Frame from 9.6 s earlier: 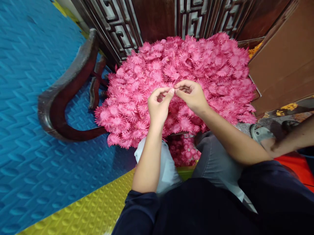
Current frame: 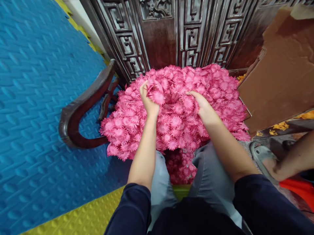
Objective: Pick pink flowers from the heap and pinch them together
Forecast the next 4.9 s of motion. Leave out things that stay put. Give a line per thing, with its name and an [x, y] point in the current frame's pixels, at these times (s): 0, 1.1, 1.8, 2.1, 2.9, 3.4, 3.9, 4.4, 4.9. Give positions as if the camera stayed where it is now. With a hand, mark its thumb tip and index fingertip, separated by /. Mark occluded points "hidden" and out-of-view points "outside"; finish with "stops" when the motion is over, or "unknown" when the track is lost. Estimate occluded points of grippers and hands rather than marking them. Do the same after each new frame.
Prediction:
bunch of pink fabric flowers: [190, 104] hidden [189, 112] [190, 110] hidden hidden hidden hidden hidden
layered pink fabric flower: hidden hidden hidden hidden [170, 96] [165, 94] [174, 97] [180, 99] [179, 100]
left hand: [154, 89]/[152, 84] [136, 98]/[131, 89] [174, 97]/[173, 99] [172, 95]/[169, 98] [167, 96]/[161, 97] [162, 95]/[159, 98] [170, 93]/[166, 96] [179, 101]/[177, 97] [178, 100]/[177, 98]

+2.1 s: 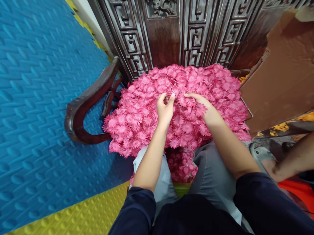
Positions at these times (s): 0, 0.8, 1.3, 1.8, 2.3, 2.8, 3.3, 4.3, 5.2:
layered pink fabric flower: hidden [173, 94] [169, 92] [177, 95] [184, 97] [182, 98] [182, 98] [181, 98] [174, 97]
left hand: [175, 93]/[172, 96] [170, 94]/[164, 95] [166, 93]/[163, 96] [174, 91]/[169, 94] [182, 99]/[180, 96] [181, 99]/[181, 96] [180, 98]/[180, 99] [181, 99]/[179, 95] [168, 92]/[165, 94]
right hand: [191, 103]/[186, 96] [195, 88]/[195, 88] [187, 94]/[207, 80] [178, 94]/[181, 95] [185, 89]/[184, 90] [183, 89]/[183, 90] [183, 87]/[179, 90] [184, 86]/[180, 91] [182, 93]/[183, 88]

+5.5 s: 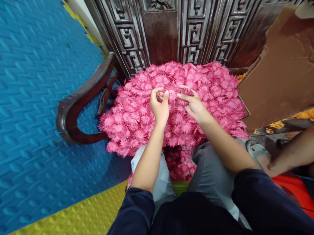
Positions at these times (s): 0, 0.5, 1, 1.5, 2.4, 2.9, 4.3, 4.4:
layered pink fabric flower: [173, 96] [177, 95] [181, 95] [180, 94] [177, 94] stops
left hand: [167, 92]/[164, 91] [176, 94]/[175, 90] [178, 94]/[176, 96] [178, 93]/[174, 99] [173, 92]/[174, 95] [175, 92]/[175, 95] [173, 94]/[171, 99] [174, 94]/[171, 99]

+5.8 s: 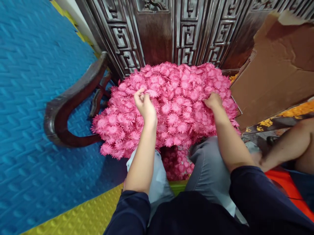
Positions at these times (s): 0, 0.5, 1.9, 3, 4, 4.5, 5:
pink fabric flower: hidden [168, 93] [169, 97] [174, 97] stops
left hand: [145, 90]/[144, 89] [166, 92]/[166, 91] [164, 92]/[165, 97] [172, 96]/[170, 90] [170, 94]/[167, 100] [168, 95]/[167, 98] [174, 95]/[172, 97]
right hand: [204, 98]/[206, 94] [172, 92]/[170, 97] [173, 95]/[173, 95] [175, 94]/[176, 98] [173, 96]/[173, 98] [174, 96]/[174, 96] [174, 97]/[175, 97]

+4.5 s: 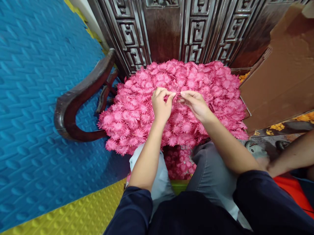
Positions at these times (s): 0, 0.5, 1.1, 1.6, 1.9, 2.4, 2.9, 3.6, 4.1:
left hand: [174, 93]/[172, 96] [180, 93]/[178, 95] [180, 93]/[176, 100] [183, 93]/[180, 97] [181, 95]/[181, 97] [175, 96]/[177, 100] [175, 97]/[175, 98] [181, 98]/[181, 96] [178, 95]/[178, 97]

